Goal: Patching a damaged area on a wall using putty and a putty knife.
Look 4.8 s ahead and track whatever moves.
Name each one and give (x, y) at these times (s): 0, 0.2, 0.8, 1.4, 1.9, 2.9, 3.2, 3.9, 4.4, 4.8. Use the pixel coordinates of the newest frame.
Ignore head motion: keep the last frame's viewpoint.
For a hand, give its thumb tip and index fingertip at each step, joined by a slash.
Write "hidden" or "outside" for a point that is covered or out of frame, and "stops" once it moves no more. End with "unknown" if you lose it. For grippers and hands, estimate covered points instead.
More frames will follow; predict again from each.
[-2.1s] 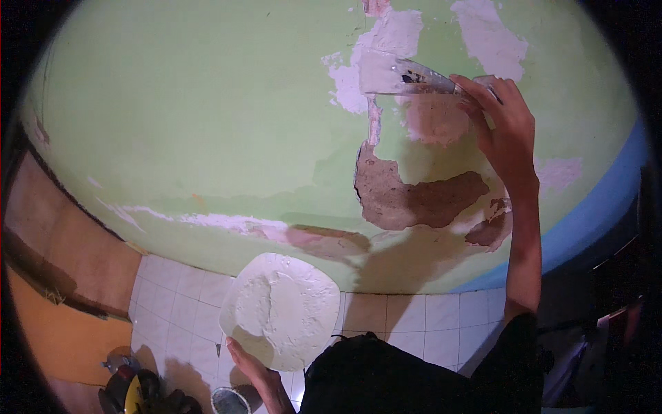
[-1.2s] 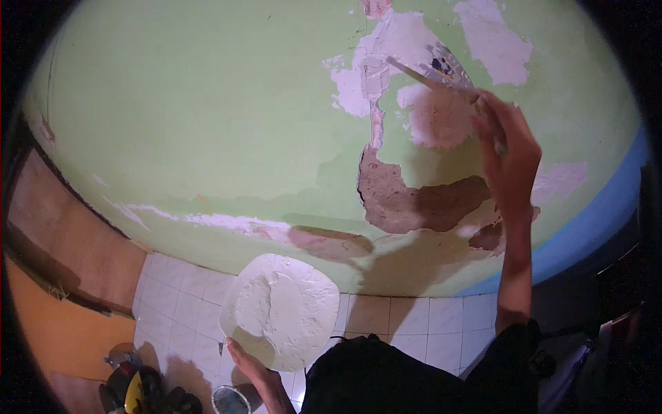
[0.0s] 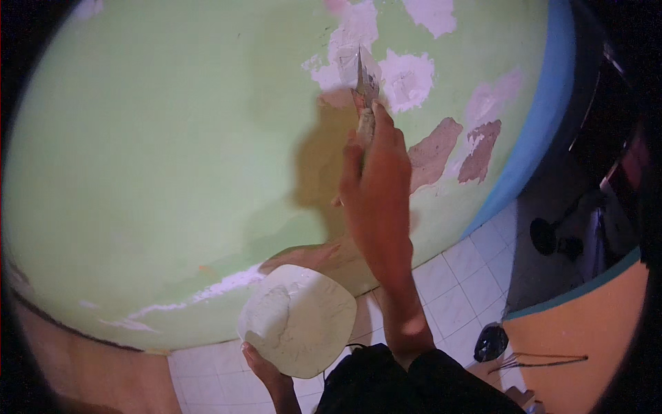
putty knife with green-tipped handle: (366, 96) (340, 92) (331, 88) (337, 91) (336, 96) (373, 107) (373, 126) (366, 118) (360, 114) (365, 119)
white plate of putty: (297, 321) (288, 330) (289, 327) (287, 332) (289, 332) (293, 334) (296, 337) stops
left hand: (246, 344)/(255, 327) (239, 350)/(249, 334) (241, 347)/(251, 333) (236, 352)/(247, 336) (236, 351)/(246, 337) (249, 367)/(254, 354) (261, 378)/(261, 365) (271, 384)/(270, 374) stops
right hand: (359, 136)/(379, 107) (314, 126)/(341, 100) (300, 117)/(332, 98) (303, 125)/(342, 100) (302, 128)/(339, 104) (382, 141)/(383, 117) (381, 158)/(380, 135) (383, 146)/(384, 124) (376, 128)/(362, 133) (381, 132)/(369, 136)

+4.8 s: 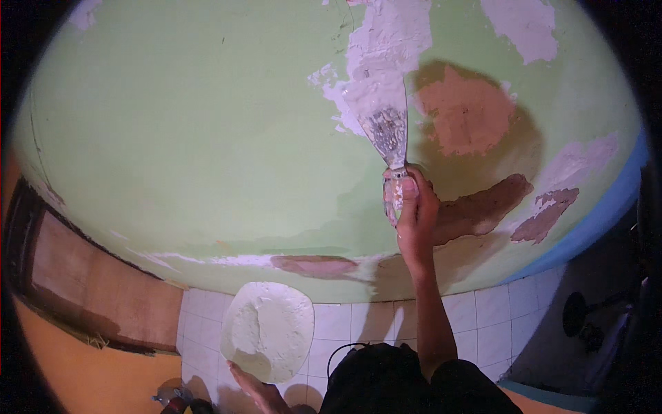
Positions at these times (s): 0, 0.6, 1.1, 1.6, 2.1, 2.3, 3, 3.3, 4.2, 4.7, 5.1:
putty knife with green-tipped handle: (393, 147) (421, 182) (384, 156) (386, 183) (336, 282) (345, 321) (339, 316) (344, 320) (357, 329) (368, 310) (407, 172)
white plate of putty: (268, 331) (267, 332) (269, 332) (270, 331) (275, 326) (277, 331) (303, 350) (311, 349) (311, 341) (306, 335) (306, 334)
left hand: (228, 364)/(235, 354) (226, 363)/(233, 350) (225, 360)/(235, 347) (224, 358)/(233, 348) (219, 355)/(230, 343) (217, 353)/(233, 340) (235, 363)/(251, 358) (237, 362)/(252, 357) (232, 351)/(254, 336) (223, 351)/(244, 332) (220, 350)/(243, 330)
right hand: (407, 179)/(393, 173) (422, 230)/(432, 211) (385, 197)/(395, 178) (388, 222)/(398, 206) (370, 308)/(365, 287) (382, 323)/(367, 312) (371, 319)/(355, 308) (371, 326)/(358, 312) (387, 343)/(387, 328) (405, 333)/(408, 313) (470, 206)/(469, 180)

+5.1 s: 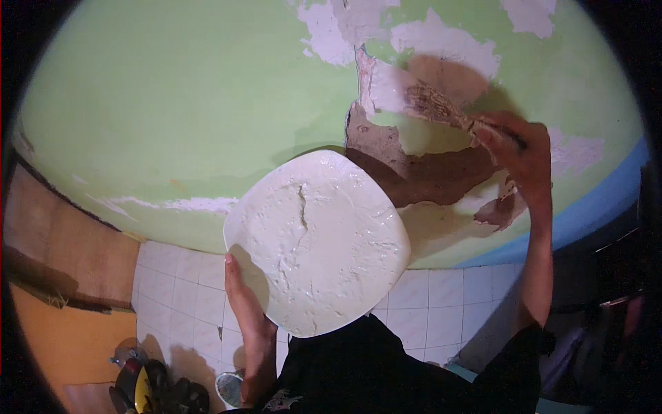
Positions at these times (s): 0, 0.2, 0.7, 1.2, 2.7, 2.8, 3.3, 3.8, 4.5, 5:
putty knife with green-tipped handle: (443, 109) (439, 88) (450, 74) (464, 81) (493, 123) (480, 120) (489, 109) (493, 87) (480, 71) (478, 62)
white plate of putty: (317, 243) (317, 243) (318, 241) (316, 243) (290, 241) (285, 241) (277, 242) (277, 242) (277, 244) (270, 247)
right hand: (480, 135)/(478, 125) (475, 103)/(473, 95) (484, 87)/(482, 81) (498, 112)/(503, 95) (459, 137)/(481, 133) (442, 127)/(472, 128) (450, 103)/(474, 112) (451, 81)/(478, 91) (428, 63)/(470, 75) (427, 47)/(466, 66)

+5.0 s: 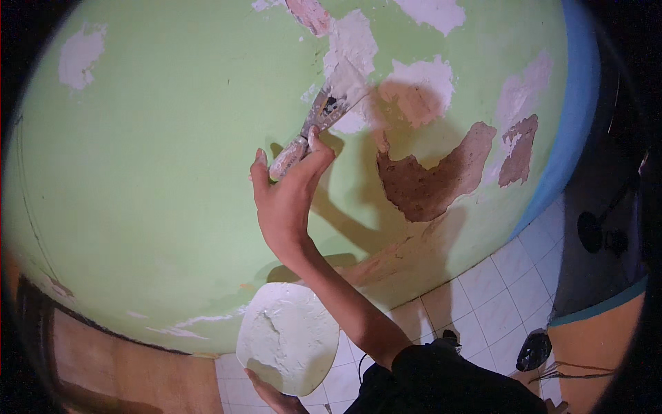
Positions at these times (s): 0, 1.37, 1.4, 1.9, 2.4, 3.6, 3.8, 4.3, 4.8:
putty knife with green-tipped handle: (320, 117) (319, 166) (336, 174) (389, 200) (412, 199) (363, 169) (381, 185) (366, 166) (345, 129)
right hand: (263, 157)/(310, 135) (299, 217)/(328, 178) (311, 226)/(338, 186) (386, 243)/(396, 211) (421, 227)/(429, 203) (369, 198)/(379, 182) (383, 208)/(395, 197) (369, 196)/(381, 182) (351, 163)/(366, 147)

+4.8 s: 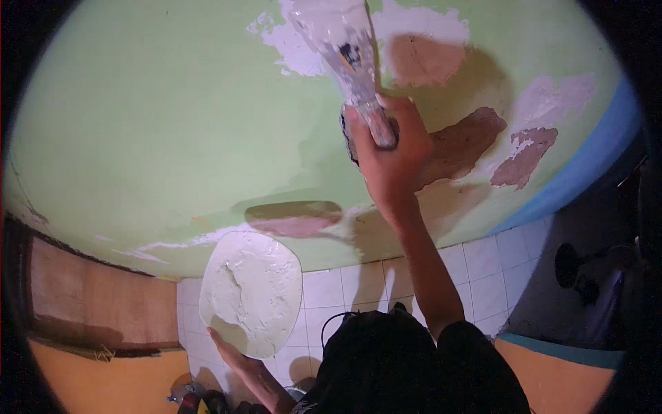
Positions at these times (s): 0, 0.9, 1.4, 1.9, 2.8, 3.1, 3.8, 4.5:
putty knife with green-tipped handle: (357, 77) (397, 149) (420, 99) (401, 65) (398, 21) (419, 2) (357, 66) (338, 73)
right hand: (355, 116)/(377, 103) (389, 183)/(407, 172) (462, 116)/(458, 94) (452, 72)/(437, 51) (458, 32)/(446, 6) (473, 22)/outside (415, 98)/(412, 68) (341, 96)/(314, 117)

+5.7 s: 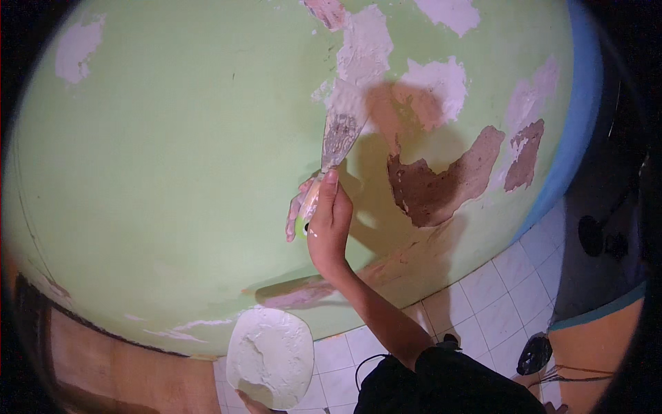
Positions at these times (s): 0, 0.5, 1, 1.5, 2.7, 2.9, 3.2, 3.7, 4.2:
putty knife with green-tipped handle: (334, 150) (319, 157) (317, 151) (309, 155) (314, 122) (273, 169) (309, 131) (285, 178) (292, 171)
white plate of putty: hidden hidden hidden hidden hidden (273, 365) (275, 366) (291, 363) hidden
right hand: (337, 170)/(306, 191) (318, 173)/(286, 199) (315, 169)/(283, 195) (304, 172)/(279, 196) (293, 146)/(275, 167) (257, 193)/(252, 201) (283, 156)/(275, 164) (250, 220)/(256, 219) (266, 201)/(264, 214)

